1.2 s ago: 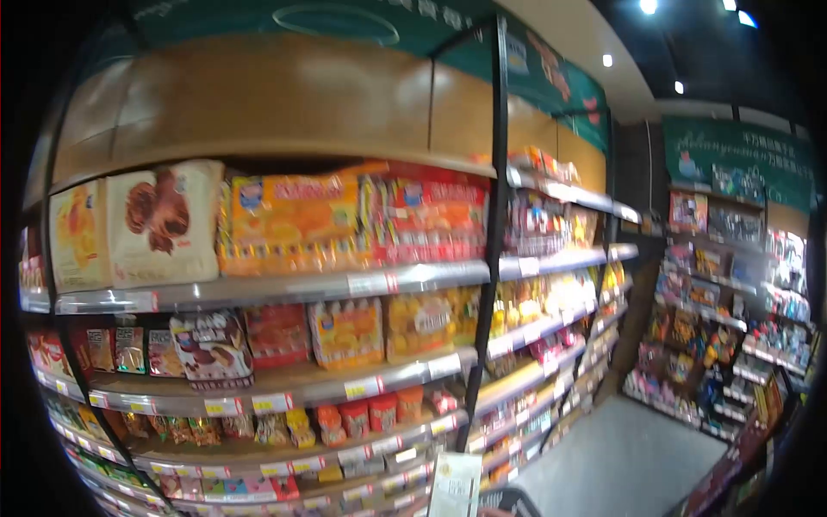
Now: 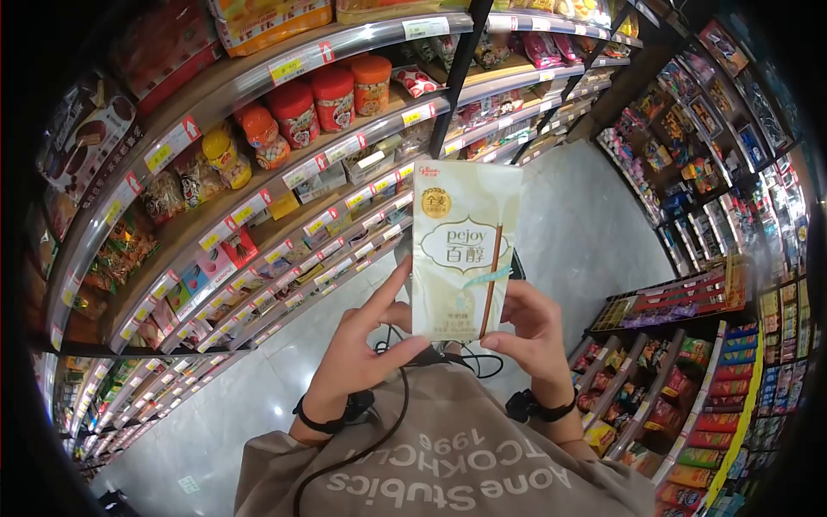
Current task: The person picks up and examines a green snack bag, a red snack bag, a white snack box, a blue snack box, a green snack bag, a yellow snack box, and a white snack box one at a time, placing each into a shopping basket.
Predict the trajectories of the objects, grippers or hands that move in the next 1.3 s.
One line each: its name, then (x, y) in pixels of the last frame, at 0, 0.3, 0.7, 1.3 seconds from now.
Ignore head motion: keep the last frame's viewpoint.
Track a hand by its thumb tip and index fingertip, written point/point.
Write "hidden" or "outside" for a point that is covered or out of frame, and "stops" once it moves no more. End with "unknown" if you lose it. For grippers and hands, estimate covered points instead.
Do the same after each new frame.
white Pejoy snack box: (463, 251) (462, 251) (391, 253) (417, 298)
left hand: (423, 341)/(404, 257) (420, 342)/(401, 258) (422, 357)/(400, 267) (403, 344)/(357, 248)
right hand: (476, 342)/(484, 286) (474, 345)/(482, 289) (442, 362)/(442, 318) (445, 394)/(466, 291)

